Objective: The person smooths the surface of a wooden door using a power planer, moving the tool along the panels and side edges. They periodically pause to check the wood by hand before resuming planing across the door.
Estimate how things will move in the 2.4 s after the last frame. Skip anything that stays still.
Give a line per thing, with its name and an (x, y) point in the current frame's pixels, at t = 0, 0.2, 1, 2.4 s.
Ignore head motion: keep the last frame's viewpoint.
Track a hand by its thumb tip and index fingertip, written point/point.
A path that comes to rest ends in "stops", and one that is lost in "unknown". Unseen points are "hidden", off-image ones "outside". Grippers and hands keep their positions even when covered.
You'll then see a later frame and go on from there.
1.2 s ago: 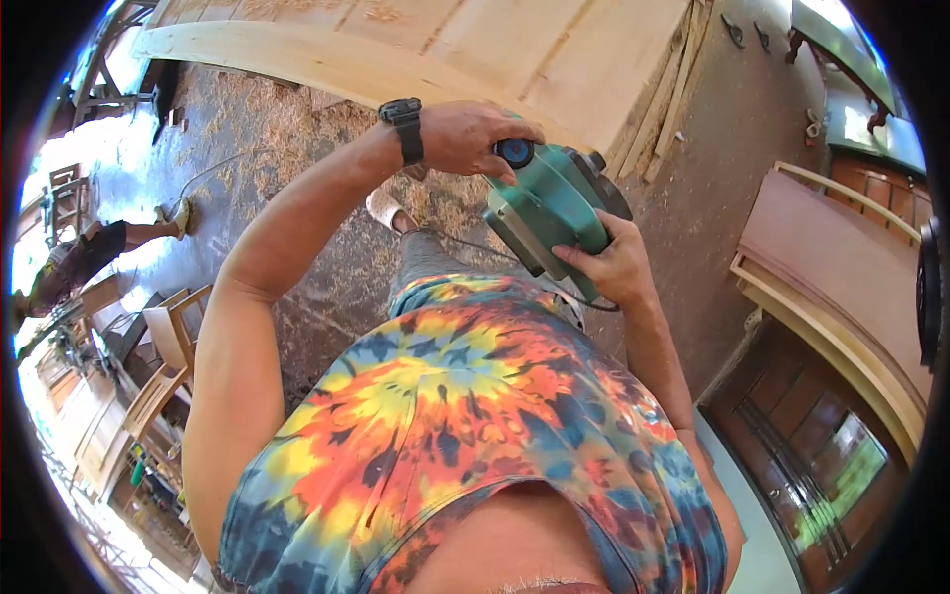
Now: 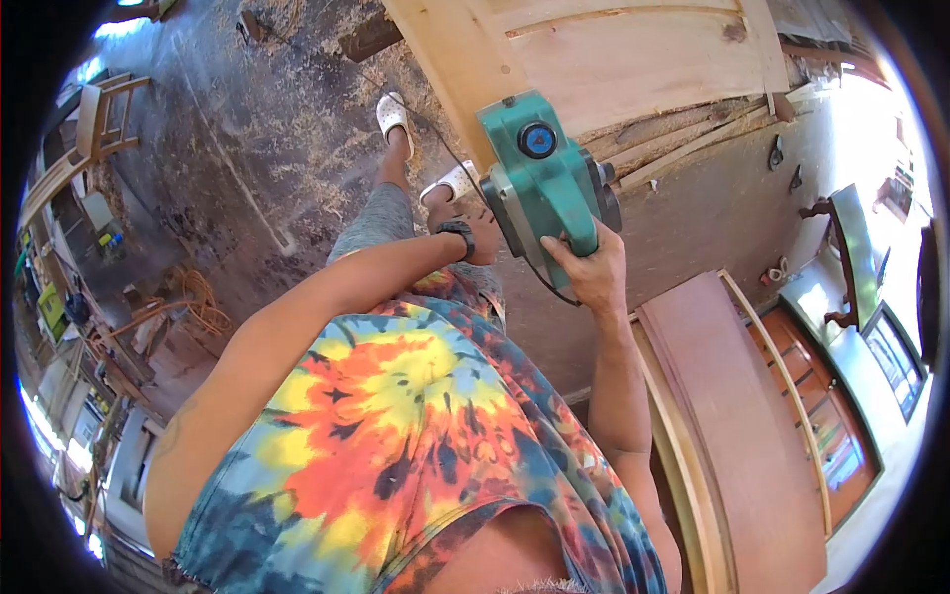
green electric power planer: (545, 186) (540, 167) (513, 196) (540, 160)
black power cord: (484, 205) (493, 205) (422, 243) (435, 220)
left hand: (487, 247)/(491, 224) (507, 257)/(512, 235) (369, 218)/(367, 209) (380, 208)/(373, 199)
right hand: (549, 240)/(561, 233) (545, 222)/(559, 216) (513, 262)/(527, 256) (547, 221)/(560, 214)

